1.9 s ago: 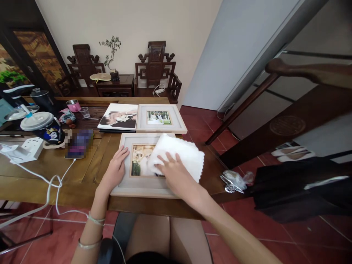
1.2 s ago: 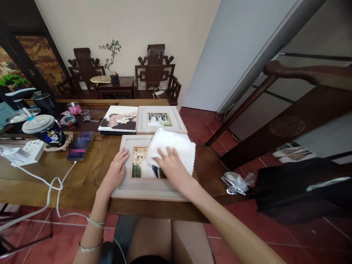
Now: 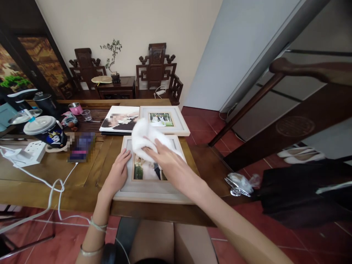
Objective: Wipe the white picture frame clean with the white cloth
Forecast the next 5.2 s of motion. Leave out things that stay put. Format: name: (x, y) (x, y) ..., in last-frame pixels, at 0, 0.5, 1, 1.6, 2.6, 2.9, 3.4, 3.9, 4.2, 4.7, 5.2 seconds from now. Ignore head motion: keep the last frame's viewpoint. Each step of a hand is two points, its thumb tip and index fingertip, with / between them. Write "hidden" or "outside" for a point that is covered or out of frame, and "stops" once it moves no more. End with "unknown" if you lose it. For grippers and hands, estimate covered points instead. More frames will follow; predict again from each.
white cloth: (155, 142) (155, 171) (148, 159) (150, 180) (144, 140) (174, 139) (200, 180) (179, 142) (186, 168) (165, 141) (174, 178)
left hand: (126, 164)/(135, 155) (128, 162)/(133, 153) (125, 160)/(129, 148) (127, 162)/(133, 154) stops
right hand: (169, 163)/(142, 149) (157, 192)/(142, 191) (141, 177)/(131, 178) (154, 204)/(134, 203) (143, 150)/(132, 150) (175, 148)/(162, 149) (214, 197)/(184, 199) (179, 158)/(162, 149) (184, 188)/(165, 182) (167, 153)/(151, 149) (185, 199)/(156, 195)

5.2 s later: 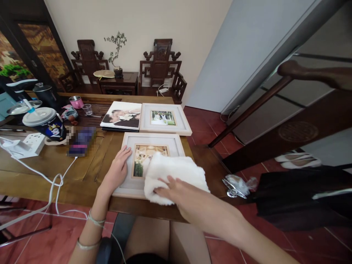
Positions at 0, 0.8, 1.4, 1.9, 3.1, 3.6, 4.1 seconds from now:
white cloth: (175, 177) (172, 165) (155, 137) (155, 173) (174, 154) (164, 136) (197, 181)
left hand: (126, 161)/(134, 151) (126, 161)/(135, 153) (128, 160)/(134, 151) (129, 158)/(133, 147) (128, 161)/(137, 155) (125, 164)/(135, 164) (126, 161)/(135, 159)
right hand: (185, 199)/(155, 193) (178, 189)/(151, 179) (158, 154)/(139, 148) (168, 193)/(137, 194) (181, 171)/(156, 166) (165, 149)/(150, 148) (205, 206)/(174, 201)

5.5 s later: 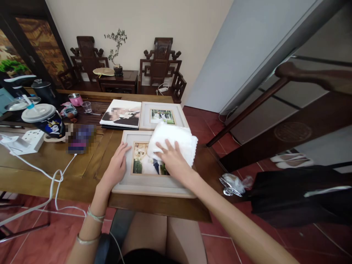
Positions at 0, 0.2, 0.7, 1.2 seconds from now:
white cloth: (173, 144) (171, 169) (156, 133) (153, 165)
left hand: (126, 156)/(132, 148) (125, 157)/(133, 148) (125, 156)/(127, 142) (127, 155)/(130, 142)
right hand: (171, 161)/(154, 152) (180, 192)/(152, 186) (160, 146)/(141, 141) (169, 181)/(140, 176)

